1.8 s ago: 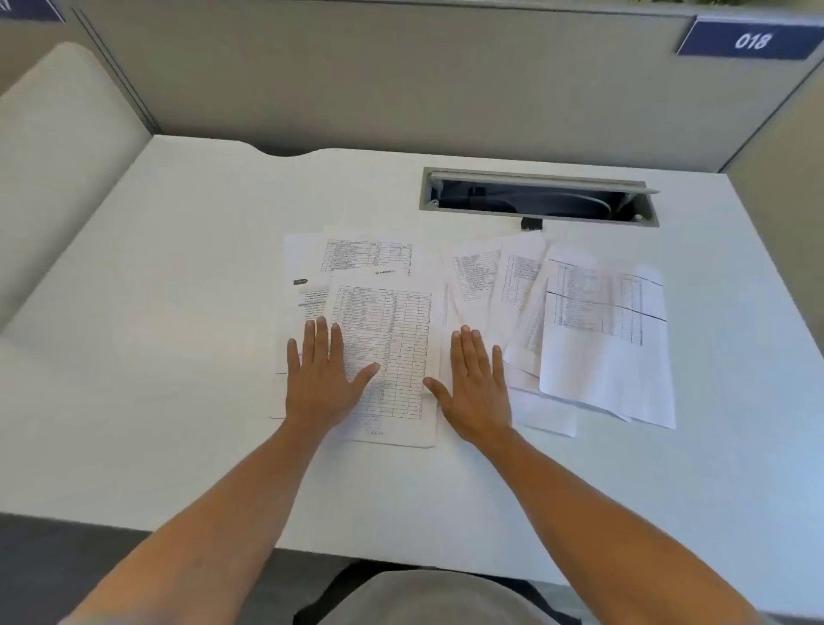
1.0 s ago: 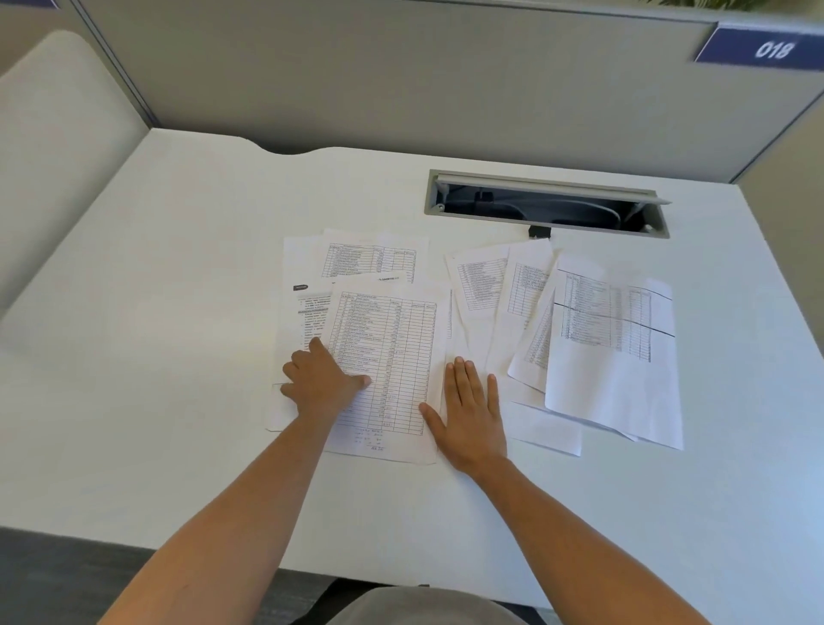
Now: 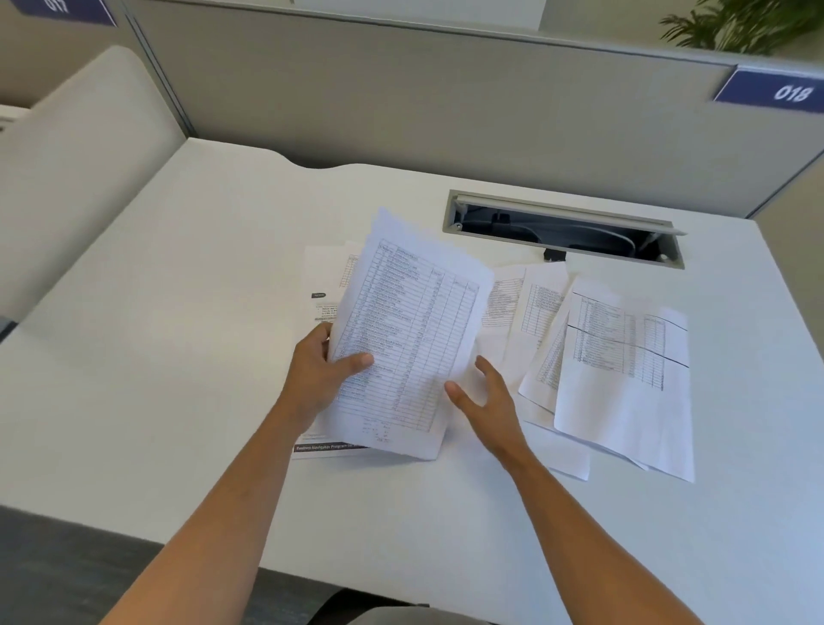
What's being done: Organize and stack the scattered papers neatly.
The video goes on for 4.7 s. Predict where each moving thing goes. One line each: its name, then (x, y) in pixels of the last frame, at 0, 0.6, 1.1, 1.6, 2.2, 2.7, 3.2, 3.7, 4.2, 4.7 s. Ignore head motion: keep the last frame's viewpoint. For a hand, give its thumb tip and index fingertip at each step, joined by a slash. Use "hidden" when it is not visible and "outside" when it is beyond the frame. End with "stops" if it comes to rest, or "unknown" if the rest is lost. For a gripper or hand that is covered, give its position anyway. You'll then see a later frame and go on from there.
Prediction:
printed full-page table sheet: (407, 335) (460, 362) (459, 376) (460, 373) (468, 376) hidden hidden hidden hidden hidden
printed leaflet with photo: (319, 312) (319, 312) (360, 368) (358, 361) (401, 326) (460, 361) (461, 375) (462, 371) (464, 370) (470, 368)
long table printout with backing sheet: (345, 268) (345, 268) (345, 268) (345, 268) (345, 268) (345, 268) (345, 268) (384, 294) (393, 282) (444, 198)
left hand: (377, 357)/(358, 332) (345, 378)/(297, 370) (328, 385)/(292, 353) (303, 362)/(297, 373) (393, 295)/(390, 311) (398, 360)/(402, 369) (366, 350)/(331, 339) (343, 358)/(293, 341) (325, 332)/(310, 322) (335, 276)/(324, 263)
right hand: (447, 381)/(476, 357) (499, 388)/(504, 371) (496, 399)/(510, 378) (496, 400)/(511, 378) (505, 411)/(511, 384) (530, 390)/(505, 393) (509, 409)/(511, 400) (512, 406)/(512, 396) stops

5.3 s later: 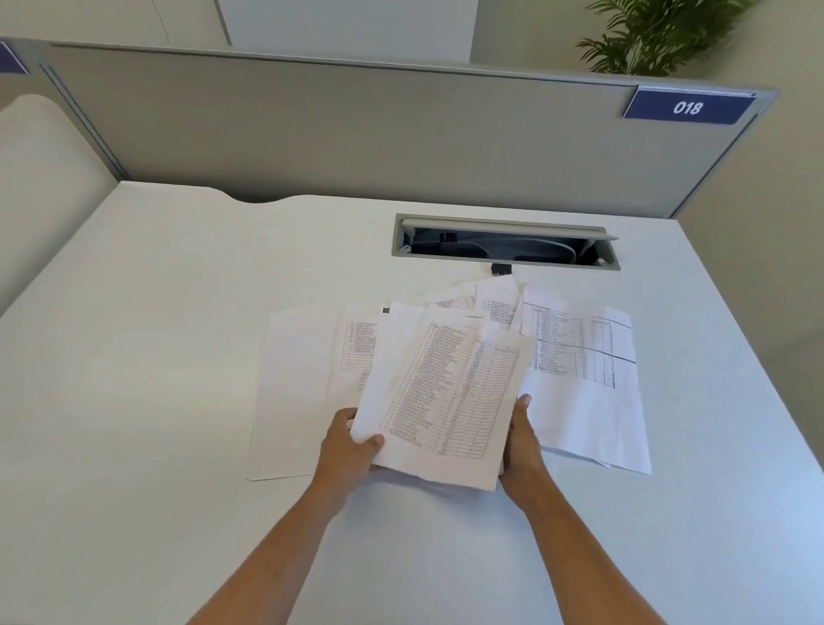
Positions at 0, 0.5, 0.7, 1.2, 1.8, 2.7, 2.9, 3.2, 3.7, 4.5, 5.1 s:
long table printout with backing sheet: (444, 393) (445, 393) (440, 388) (443, 352) (456, 348) (464, 421) (464, 423) (463, 423) (465, 422) (471, 418) hidden
short table printout with backing sheet: (315, 387) (315, 387) (315, 387) (315, 387) (315, 387) (356, 391) (357, 389) (361, 388) (366, 387) (389, 297) (469, 417)
stack of white papers: (440, 397) (442, 396) (439, 393) (441, 353) (454, 348) (464, 419) (463, 421) (462, 421) (462, 420) (464, 417) (454, 418)
left hand: (377, 439)/(362, 415) (398, 425)/(363, 392) (397, 418)/(366, 389) (397, 349)/(380, 316) (403, 350)/(386, 316) (348, 406)/(273, 383) (346, 408)/(279, 374) (349, 405)/(298, 384) (344, 398)/(302, 389) (375, 314)/(345, 283) (405, 420)/(376, 390)
right hand: (522, 392)/(484, 391) (472, 418)/(470, 393) (467, 417)/(466, 387) (487, 394)/(486, 366) (489, 373)/(504, 336) (508, 419)/(516, 397) (507, 420)/(515, 400) (507, 419)/(515, 400) (506, 419)/(514, 400) (507, 418)/(522, 396) (530, 388)/(512, 407)

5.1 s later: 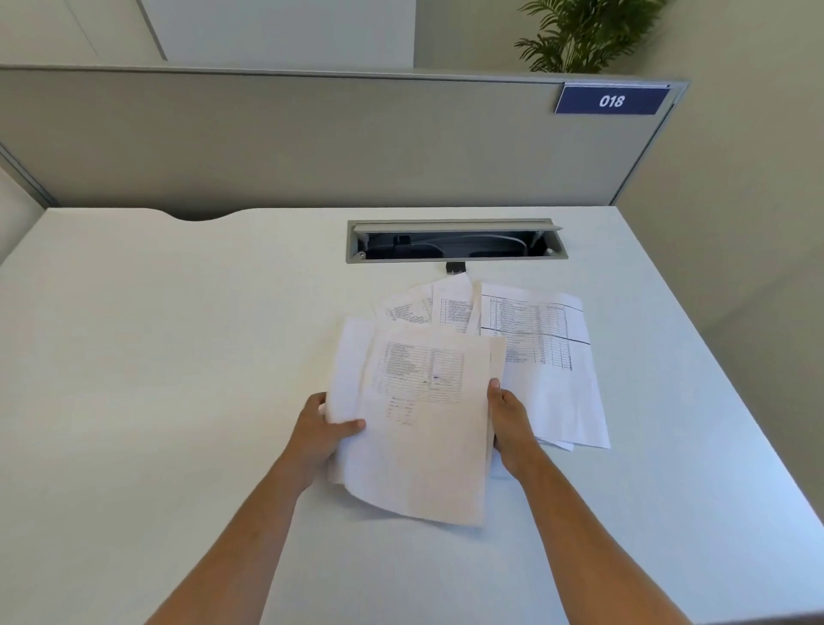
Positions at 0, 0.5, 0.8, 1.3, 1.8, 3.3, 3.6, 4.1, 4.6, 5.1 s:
short table printout with backing sheet: (418, 419) (423, 419) (411, 397) (393, 333) (405, 364) (375, 436) (374, 438) hidden hidden hidden
table sheet with black lines: (547, 363) (547, 363) (547, 363) (547, 363) (547, 363) (533, 363) (504, 360) (380, 399) (378, 411) (355, 418)
stack of white papers: (418, 419) (424, 419) (411, 397) (396, 331) (407, 361) (376, 436) (376, 438) (370, 436) (376, 431) (369, 433)
left hand: (369, 428)/(339, 401) (378, 427)/(372, 402) (368, 393)/(342, 368) (346, 338)/(320, 304) (366, 380)/(355, 352) (336, 421)/(327, 397) (338, 420)/(331, 397) (335, 408)/(336, 399) (327, 403)/(325, 397) (330, 423)/(313, 394)
right hand: (489, 381)/(475, 401) (460, 414)/(471, 387) (452, 393)/(457, 363) (452, 347)/(468, 310) (453, 384)/(456, 345) (506, 414)/(507, 381) (499, 419)/(482, 372) (389, 480)/(365, 452) (412, 430)/(438, 389) (432, 418)/(448, 384)

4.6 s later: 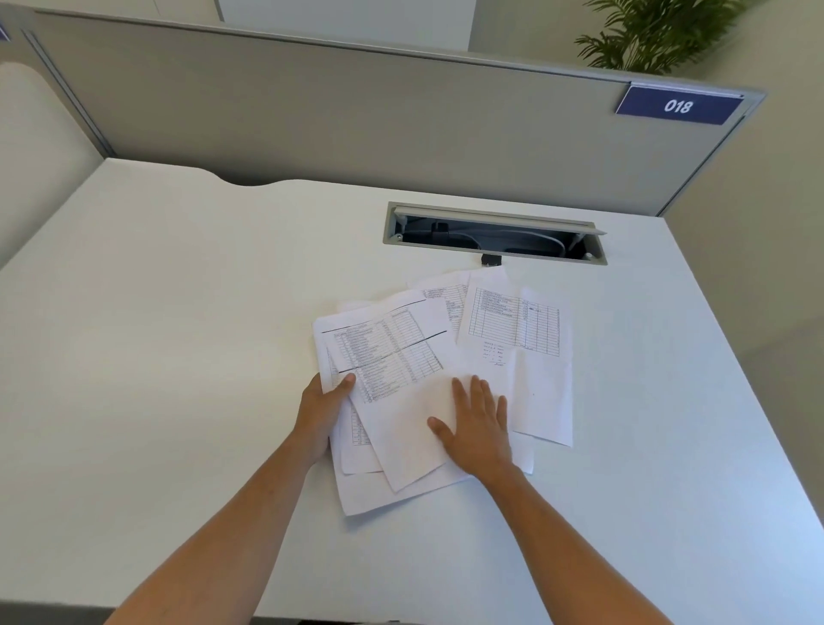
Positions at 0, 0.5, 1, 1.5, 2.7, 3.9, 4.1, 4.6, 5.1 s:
table sheet with black lines: (402, 389) (379, 394) (371, 398) (374, 399) hidden hidden hidden hidden hidden
table sheet with handwritten notes: (515, 354) (515, 354) (517, 358) (512, 354) (389, 387) (386, 388) (367, 398) hidden hidden
creased sheet with small table: (443, 299) (443, 299) (443, 299) (443, 299) (485, 345) (464, 309) (419, 355) (381, 384) (387, 389)
blank white sheet: hidden hidden hidden hidden (500, 433) (500, 433) (500, 433) (500, 433) (493, 376)
stack of white papers: (397, 410) (389, 410) (380, 410) (381, 410) (386, 406) (385, 406) (380, 411) (384, 405) (388, 405)
left hand: (352, 376)/(351, 370) (353, 395)/(339, 365) (341, 397)/(328, 369) (343, 398)/(329, 370) (350, 392)/(328, 367) (349, 395)/(329, 369) (344, 394)/(329, 371) (343, 379)/(326, 369) (344, 390)/(323, 370)
right hand: (432, 413)/(461, 377) (453, 404)/(473, 374) (467, 408)/(509, 374) (530, 408)/(515, 373) (520, 394)/(556, 388) (505, 379)/(518, 372) (467, 407)/(485, 389) (466, 400)/(479, 402) (489, 408)/(544, 385)

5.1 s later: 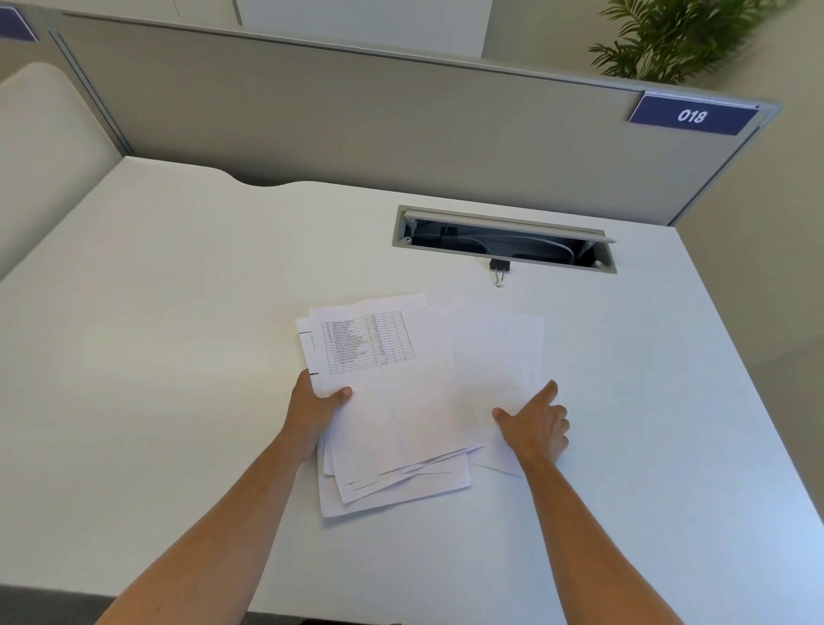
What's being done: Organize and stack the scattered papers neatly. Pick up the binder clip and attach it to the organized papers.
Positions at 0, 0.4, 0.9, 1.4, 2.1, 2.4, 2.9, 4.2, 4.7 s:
creased sheet with small table: (393, 389) (391, 387) (386, 388) (345, 386) hidden hidden hidden hidden hidden
blank white sheet: (500, 380) (500, 371) (505, 286) (422, 360) (409, 380) hidden hidden hidden hidden
stack of white papers: (393, 406) (392, 405) (390, 405) (389, 416) (407, 388) (430, 344) (460, 276) (452, 302) (453, 306)
left hand: (350, 390)/(329, 370) (350, 389)/(328, 369) (350, 391)/(329, 368) (344, 388)/(331, 370) (369, 380)/(352, 350) (387, 348)/(374, 308) (413, 281)/(384, 232) (409, 306)/(397, 282) (413, 315)/(406, 309)
right hand: (495, 412)/(550, 391) (526, 391)/(530, 396) (581, 306)/(571, 308) (478, 380)/(478, 389) (464, 394)/(486, 379) (483, 365)/(488, 348) (515, 306)/(541, 271) (499, 326)/(511, 296) (490, 341)/(525, 313)

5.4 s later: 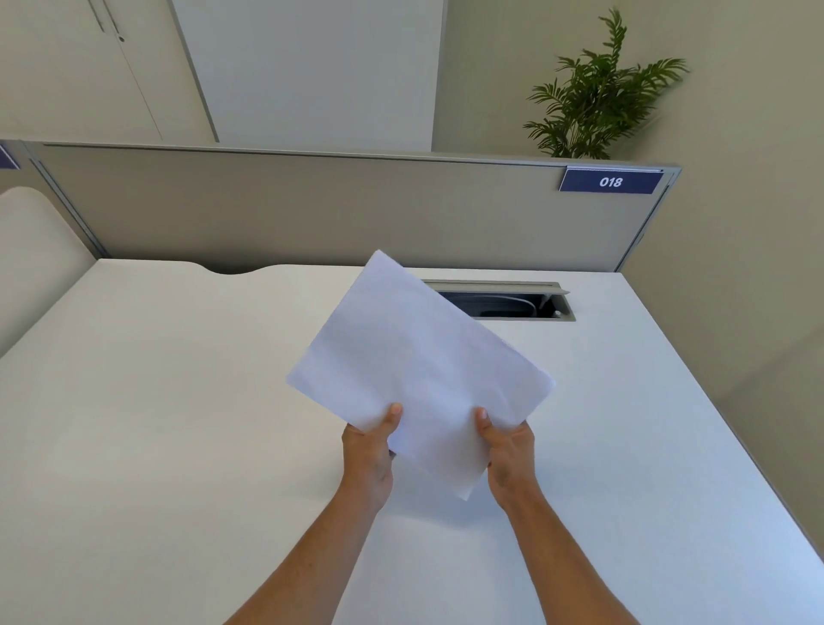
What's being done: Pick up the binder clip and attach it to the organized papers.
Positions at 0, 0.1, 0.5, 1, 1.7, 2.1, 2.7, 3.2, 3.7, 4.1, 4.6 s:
stack of white papers: (421, 371) (426, 384) (445, 415) (431, 405) (432, 392) (433, 409) (428, 405) (444, 397) (436, 387) (421, 376) (438, 380)
left hand: (403, 410)/(390, 390) (396, 420)/(379, 398) (362, 413)/(350, 395) (361, 392)/(346, 370) (359, 395)/(344, 373) (359, 414)/(338, 388) (356, 412)/(337, 386) (365, 383)/(339, 353) (373, 396)/(334, 387) (394, 387)/(387, 376) (393, 378)/(394, 374)
right hand: (475, 411)/(483, 398) (482, 414)/(490, 401) (504, 424)/(510, 413) (497, 403)/(514, 374) (502, 402)/(509, 374) (498, 417)/(505, 394) (499, 421)/(502, 409) (509, 413)/(512, 398) (490, 439)/(497, 417) (461, 447)/(471, 421) (476, 402)/(499, 358)

